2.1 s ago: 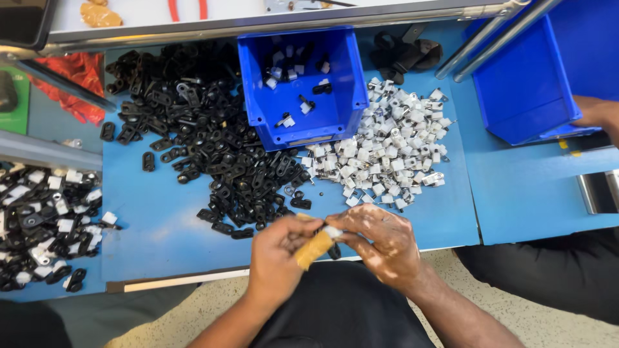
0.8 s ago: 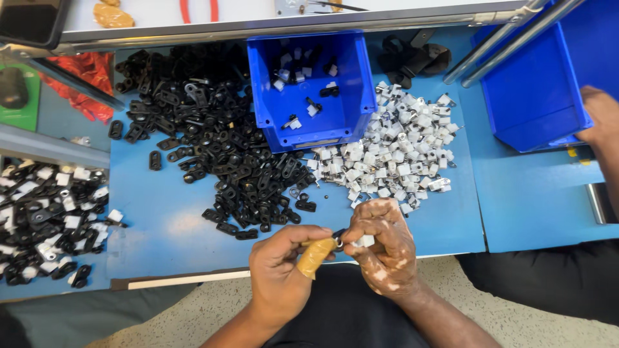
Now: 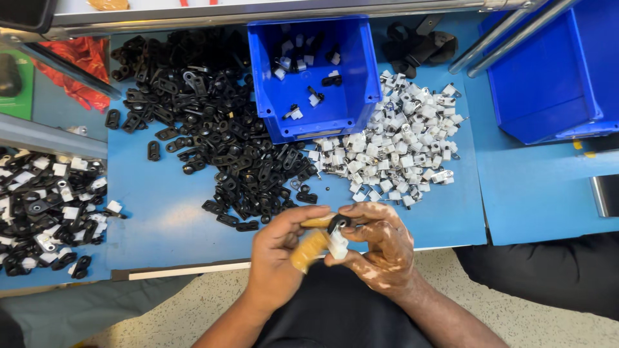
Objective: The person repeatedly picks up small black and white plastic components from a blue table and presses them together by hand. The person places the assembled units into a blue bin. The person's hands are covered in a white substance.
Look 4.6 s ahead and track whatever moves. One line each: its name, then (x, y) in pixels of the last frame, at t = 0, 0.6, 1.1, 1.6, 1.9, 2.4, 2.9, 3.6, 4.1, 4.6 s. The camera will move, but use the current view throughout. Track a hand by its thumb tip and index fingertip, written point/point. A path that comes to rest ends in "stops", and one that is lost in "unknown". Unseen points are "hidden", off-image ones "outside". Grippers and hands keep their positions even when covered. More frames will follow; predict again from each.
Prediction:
black plastic link: (338, 223) (325, 222) hidden hidden hidden hidden hidden hidden hidden hidden
white plastic clip: (338, 246) (330, 234) hidden hidden hidden hidden hidden hidden hidden hidden
black plastic link: (307, 197) (307, 197) (310, 205) (312, 211) (316, 215) (320, 214) (329, 232) (337, 225) (333, 240) (329, 225)
white plastic clip: hidden hidden hidden (348, 204) (357, 245) (347, 230) (343, 229) (342, 234) (354, 237) (334, 247)
left hand: (323, 242)/(325, 215) (331, 240)/(312, 193) (313, 201)/(310, 195) (305, 206)/(313, 194) (311, 223)/(308, 206) (310, 212)/(316, 201) (327, 222)/(334, 225) (334, 239)/(327, 210) (322, 235)/(324, 215) (326, 227)/(316, 208)
right hand: (327, 263)/(346, 234) (325, 257)/(331, 229) (337, 204)/(340, 186) (352, 209)/(353, 201) (363, 235)/(349, 238) (348, 237)/(339, 225) (354, 236)/(347, 226) (340, 246)/(350, 224) (344, 247)/(349, 228) (334, 255)/(335, 233)

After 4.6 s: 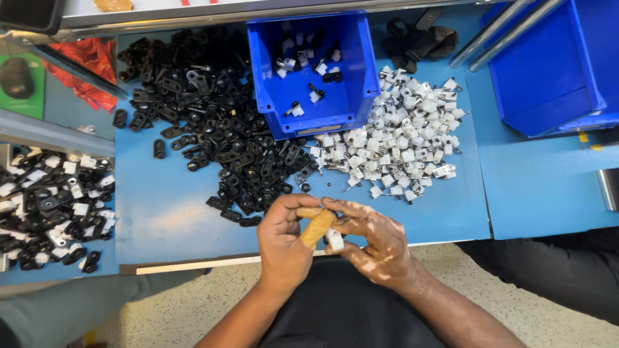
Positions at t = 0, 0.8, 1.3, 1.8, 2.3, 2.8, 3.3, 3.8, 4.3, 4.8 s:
black plastic link: (329, 218) (327, 222) (319, 68) hidden hidden hidden hidden hidden hidden hidden
white plastic clip: (335, 240) (330, 237) (324, 61) hidden hidden hidden hidden hidden hidden hidden
black plastic link: hidden hidden hidden hidden (321, 218) (327, 215) (328, 203) (339, 209) (326, 203) (331, 200)
white plastic clip: hidden hidden hidden hidden (354, 185) (338, 214) (341, 202) (354, 197) (341, 203) (343, 200)
left hand: (325, 218)/(315, 200) (318, 215)/(316, 200) (305, 208)/(301, 202) (301, 201)/(302, 194) (318, 210)/(323, 201) (323, 206)/(327, 199) (322, 204)/(325, 192) (329, 203)/(336, 194) (319, 194)/(328, 205) (325, 194)/(333, 202)
right hand: (333, 246)/(334, 225) (326, 248)/(334, 207) (347, 199)/(347, 181) (339, 171)/(335, 165) (360, 192)/(359, 185) (338, 223)/(335, 208) (338, 209)/(340, 196) (357, 207)/(351, 191) (347, 208)/(343, 197) (351, 205)/(347, 197)

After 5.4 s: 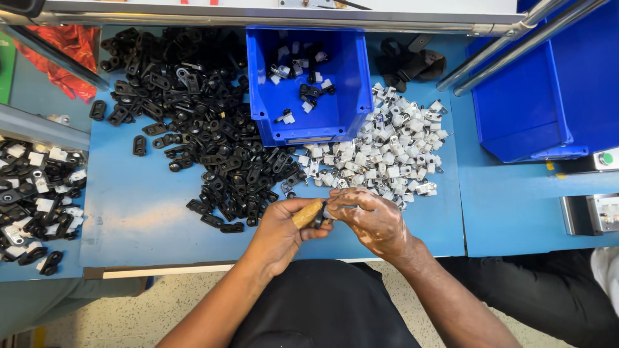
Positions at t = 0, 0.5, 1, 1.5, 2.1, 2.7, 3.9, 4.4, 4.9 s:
black plastic link: (320, 217) (323, 224) (330, 214) (342, 215) (345, 228) (333, 218) hidden hidden hidden
white plastic clip: (328, 212) (323, 207) (334, 221) (342, 223) (368, 231) (333, 237) hidden hidden hidden
black plastic link: hidden hidden hidden hidden hidden hidden hidden (303, 214) (319, 229)
white plastic clip: hidden hidden hidden hidden hidden hidden hidden (328, 203) (323, 215)
left hand: (317, 208)/(327, 206) (318, 219)/(322, 201) (318, 221)/(319, 201) (325, 228)/(320, 210) (331, 234)/(329, 214) (329, 219)/(322, 206) (293, 203)/(293, 197) (294, 206)/(305, 203) (311, 214)/(315, 210)
right hand: (335, 216)/(331, 210) (329, 219)/(331, 207) (326, 236)/(337, 214) (334, 237)/(348, 209) (351, 239)/(363, 225) (320, 247)/(335, 222) (306, 216)/(307, 195) (332, 211)/(327, 193) (330, 220)/(325, 204)

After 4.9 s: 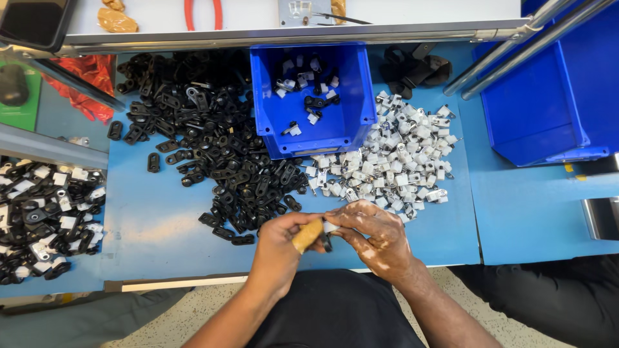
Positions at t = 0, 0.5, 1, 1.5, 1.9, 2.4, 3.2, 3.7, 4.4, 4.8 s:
black plastic link: (326, 241) (325, 220) (339, 231) (330, 227) (345, 242) (343, 249) hidden hidden hidden hidden
white plastic clip: (330, 226) (329, 226) (337, 236) (351, 233) (346, 264) (346, 264) hidden hidden hidden hidden
black plastic link: (291, 203) (291, 203) (291, 203) (291, 203) (291, 203) (291, 203) (301, 206) (325, 234) (325, 239) (342, 248)
left hand: (318, 226)/(322, 222) (318, 233)/(315, 208) (316, 238)/(313, 217) (321, 244)/(309, 215) (335, 253)/(331, 228) (327, 249)/(332, 231) (299, 213)/(299, 199) (321, 226)/(329, 218) (319, 225)/(328, 239) (331, 242)/(332, 227)
right hand: (337, 232)/(331, 216) (327, 239)/(333, 217) (327, 251)/(338, 227) (336, 247)/(341, 228) (328, 282)/(344, 248) (326, 284)/(354, 251) (347, 242)/(337, 230) (334, 241)/(333, 226) (344, 242)/(347, 230) (349, 238)/(344, 220)

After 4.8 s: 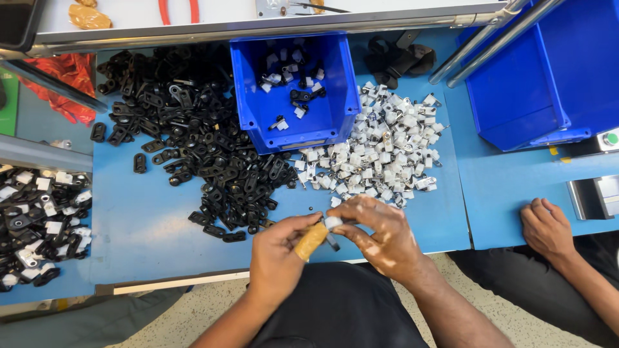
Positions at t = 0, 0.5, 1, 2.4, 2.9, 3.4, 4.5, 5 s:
black plastic link: (331, 239) (328, 220) (337, 223) (320, 240) (277, 100) stops
white plastic clip: (333, 222) (334, 230) (337, 227) (323, 255) (276, 93) stops
white plastic clip: hidden hidden hidden hidden hidden hidden (339, 220) (328, 263)
left hand: (321, 234)/(321, 219) (323, 235)/(319, 214) (315, 230)/(313, 215) (302, 236)/(303, 219) (291, 202)/(288, 187) (286, 192)/(292, 180) (281, 222)/(283, 205) (286, 219)/(287, 204)
right hand: (338, 229)/(332, 212) (325, 244)/(345, 207) (326, 247)/(334, 220) (303, 271)/(331, 244) (325, 206)/(337, 171) (305, 194)/(302, 176) (344, 227)/(336, 213) (319, 276)/(318, 256)

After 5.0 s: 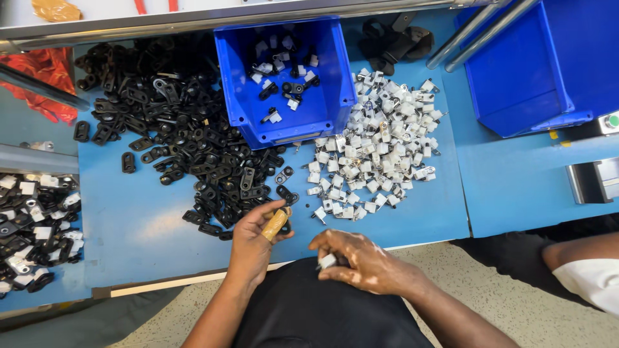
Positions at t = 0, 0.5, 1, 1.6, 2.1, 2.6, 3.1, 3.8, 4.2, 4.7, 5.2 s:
black plastic link: (284, 223) (304, 234) (307, 240) (317, 220) (324, 237) (287, 241) (304, 231) (312, 227) hidden hidden hidden
white plastic clip: (327, 261) (327, 233) (316, 231) (323, 230) (327, 242) (312, 243) (300, 259) (318, 231) hidden hidden hidden
black plastic link: hidden hidden hidden hidden hidden hidden hidden hidden hidden (297, 223) (296, 237)
white plastic clip: hidden hidden hidden hidden hidden hidden hidden hidden hidden (315, 210) (308, 230)
left hand: (282, 217)/(283, 201) (291, 229)/(298, 218) (304, 228)/(310, 223) (313, 237)/(309, 213) (312, 242)/(305, 225) (276, 247)/(268, 228) (300, 236)/(292, 216) (281, 216)/(278, 199) (291, 203)/(289, 191) (291, 220)/(297, 200) (291, 220)/(303, 226)
right hand: (318, 275)/(317, 254) (328, 240)/(325, 228) (327, 235)/(316, 222) (318, 244)/(327, 218) (311, 256)/(323, 230) (297, 255)/(298, 237) (288, 273)/(310, 242) (313, 249)/(321, 230) (328, 202)/(314, 186) (317, 219)/(318, 202) (318, 230)/(306, 222)

